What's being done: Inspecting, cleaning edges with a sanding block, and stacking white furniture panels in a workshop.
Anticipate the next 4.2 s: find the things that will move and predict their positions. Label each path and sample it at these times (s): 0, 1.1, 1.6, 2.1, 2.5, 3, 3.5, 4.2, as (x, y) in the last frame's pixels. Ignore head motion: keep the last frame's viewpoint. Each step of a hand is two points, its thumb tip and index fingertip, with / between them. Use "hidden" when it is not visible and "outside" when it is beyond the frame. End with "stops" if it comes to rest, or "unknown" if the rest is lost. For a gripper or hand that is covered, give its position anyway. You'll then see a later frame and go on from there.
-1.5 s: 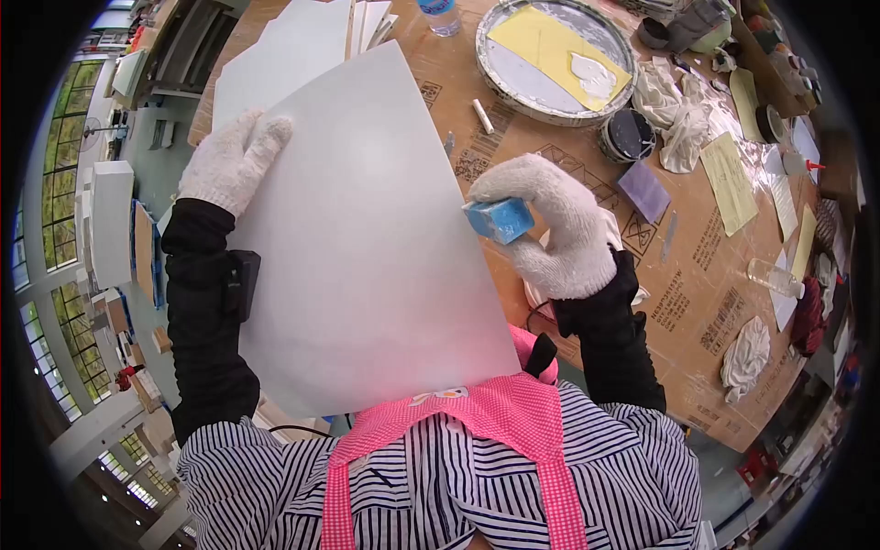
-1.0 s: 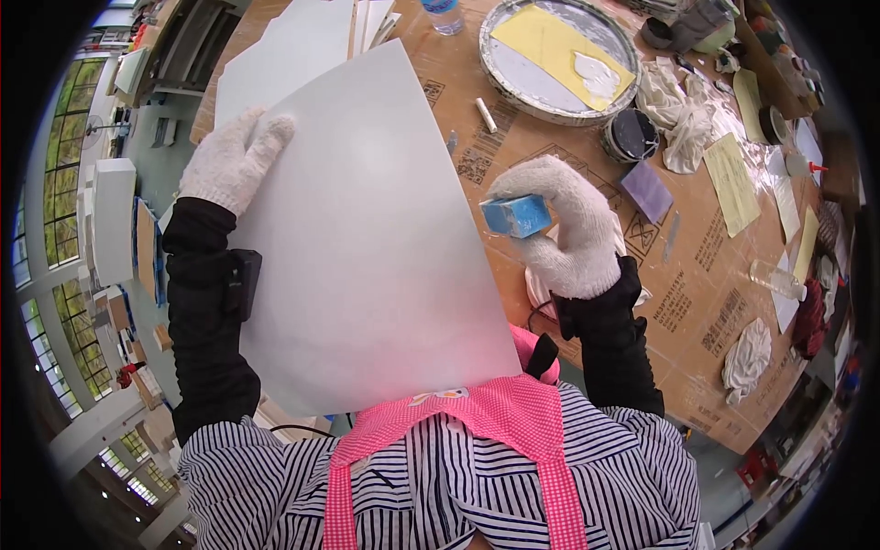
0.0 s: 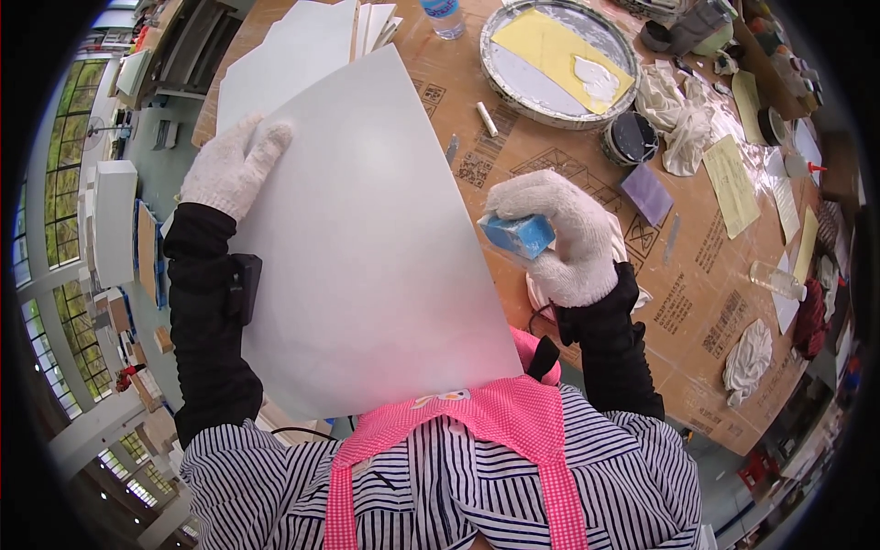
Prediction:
blue sanding block: (517, 235) (504, 226) (533, 195) (550, 98) stops
white panel with drilled holes: (369, 250) (371, 249) (372, 251) (359, 244) (357, 251) (350, 255) stops
left hand: (286, 131)/(252, 118) (287, 130)/(252, 119) (287, 130)/(256, 120) (281, 161)/(266, 100) (282, 157)/(270, 104) (258, 167)/(242, 107) (261, 171)/(246, 114) (264, 167)/(251, 112)
right hand: (518, 246)/(499, 212) (509, 232)/(494, 202) (533, 205)/(530, 173) (544, 110)/(570, 103) (458, 263)/(442, 198) (467, 196)/(438, 206) (457, 209)/(447, 220) (491, 231)/(459, 225)

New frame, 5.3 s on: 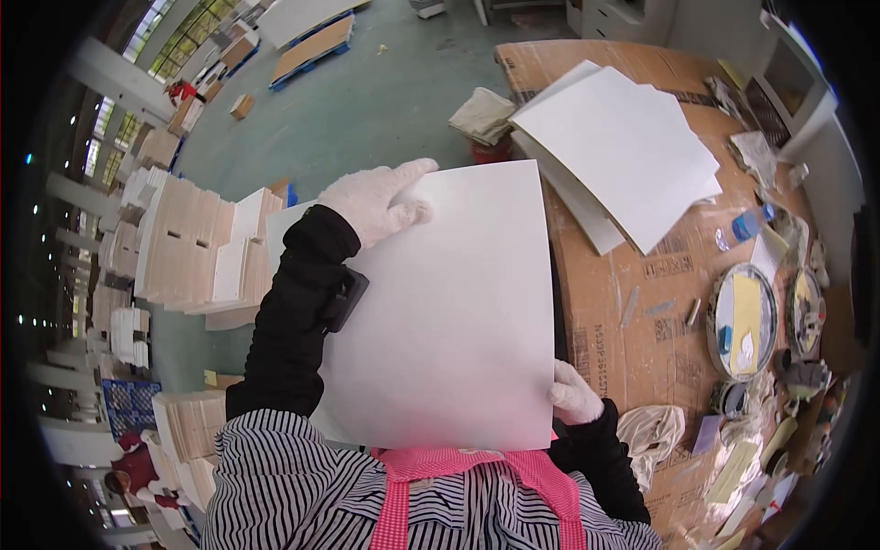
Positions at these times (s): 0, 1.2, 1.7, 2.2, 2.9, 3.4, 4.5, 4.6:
white panel with drilled holes: (433, 309) (210, 287) (187, 336) (171, 425) stops
left hand: (425, 212)/(424, 167) (172, 344)/(178, 337) (200, 401)/(195, 386) (188, 442)/(188, 441) (183, 458)/(190, 461) (183, 453)/(188, 457) (193, 465)/(198, 465) (199, 470)/(203, 469)
right hand: (551, 384)/(512, 362) (217, 217)/(213, 232) (161, 273)/(156, 287) (165, 357)/(175, 376) (173, 411)/(174, 414) (171, 420)/(176, 422) (197, 371)/(200, 376) (211, 369)/(213, 370)

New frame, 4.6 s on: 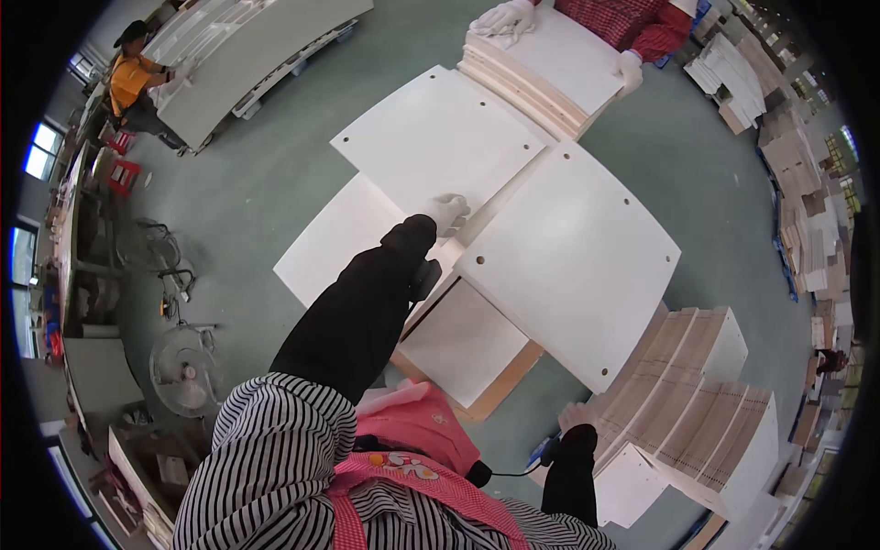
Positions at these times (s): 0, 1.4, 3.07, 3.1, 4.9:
white panel with drilled holes: (334, 243) (371, 313) (318, 236) (333, 239) (578, 250)
left hand: (462, 207)/(464, 207) (309, 316)/(310, 329) (208, 253)/(243, 206) (216, 244)/(256, 200) (347, 194)/(341, 188)
right hand: (573, 411)/(570, 409) (452, 328)/(450, 348) (563, 359)/(543, 309) (569, 368)/(554, 320) (526, 398)/(523, 400)

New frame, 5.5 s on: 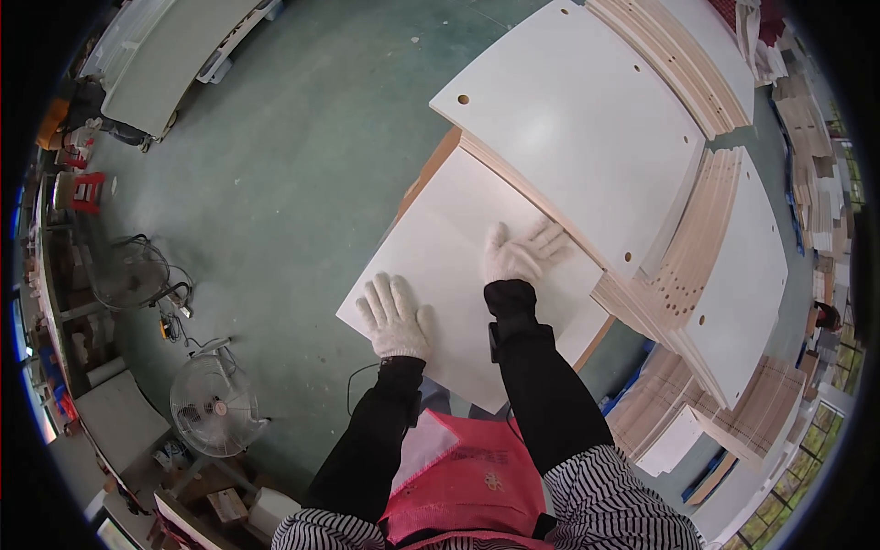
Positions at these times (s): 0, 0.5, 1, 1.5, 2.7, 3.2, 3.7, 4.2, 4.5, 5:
white panel with drilled holes: (461, 275) (461, 275) (461, 275) (461, 275) (467, 293) (475, 359) (478, 483) (544, 456) (632, 403) (730, 286)
left hand: (424, 310)/(391, 278) (423, 313)/(391, 280) (421, 306)/(390, 272) (417, 271)/(408, 230) (391, 333)/(349, 311) (352, 386)/(371, 387) (207, 491)/(225, 444) (308, 508)/(323, 441) (495, 473)/(551, 395) (711, 236)/(699, 230)
right hand: (499, 226)/(550, 218) (417, 193)/(431, 154) (568, 309)/(592, 296) (537, 277)/(549, 242) (565, 324)/(570, 324) (600, 361)/(574, 352) (763, 299)/(736, 258) (757, 425)/(755, 396) (702, 426)/(698, 405) (745, 363)/(732, 367)

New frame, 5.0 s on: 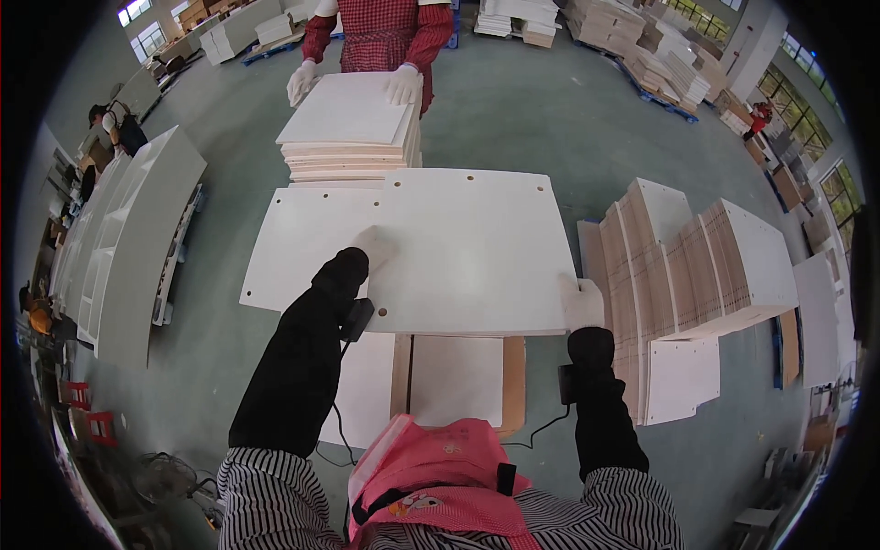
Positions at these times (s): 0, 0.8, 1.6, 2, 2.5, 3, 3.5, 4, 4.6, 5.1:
white panel with drilled holes: (360, 389) (360, 389) (360, 389) (360, 389) (360, 389) (360, 389) (360, 389) (360, 389) (360, 389) (315, 378)
left hand: (398, 248)/(399, 250) (421, 270)/(407, 242) (427, 263)/(414, 234) (429, 258)/(419, 231) (425, 330)/(414, 298) (313, 407)/(320, 404) (205, 354)/(228, 333) (267, 388)/(264, 389) (305, 410)/(287, 404) (319, 427)/(290, 420)
right hand: (563, 279)/(570, 290) (384, 197)/(406, 178) (450, 241)/(454, 214) (533, 280)/(551, 255) (488, 305)/(502, 274) (399, 321)/(385, 304) (431, 238)/(384, 233) (359, 404)/(359, 415) (410, 406)/(418, 394) (394, 399)/(409, 396)

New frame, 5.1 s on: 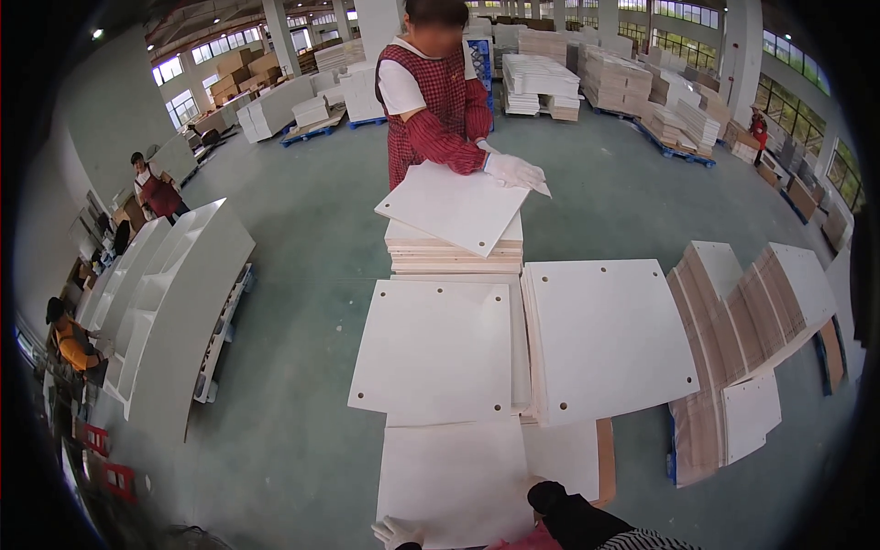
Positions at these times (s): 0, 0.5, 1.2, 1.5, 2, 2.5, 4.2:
white panel with drilled holes: (454, 481) (462, 492) (465, 498) (453, 514) outside outside outside
left hand: (420, 525)/(383, 519) (434, 532)/(401, 541) (417, 528)/(395, 535) (399, 538)/(400, 545) outside outside outside/(294, 545)
right hand: (503, 489)/(514, 485) (521, 488)/(542, 470) (529, 476)/(542, 475) (529, 469)/(538, 477) (470, 451)/(485, 436) outside (502, 363)/(477, 363)

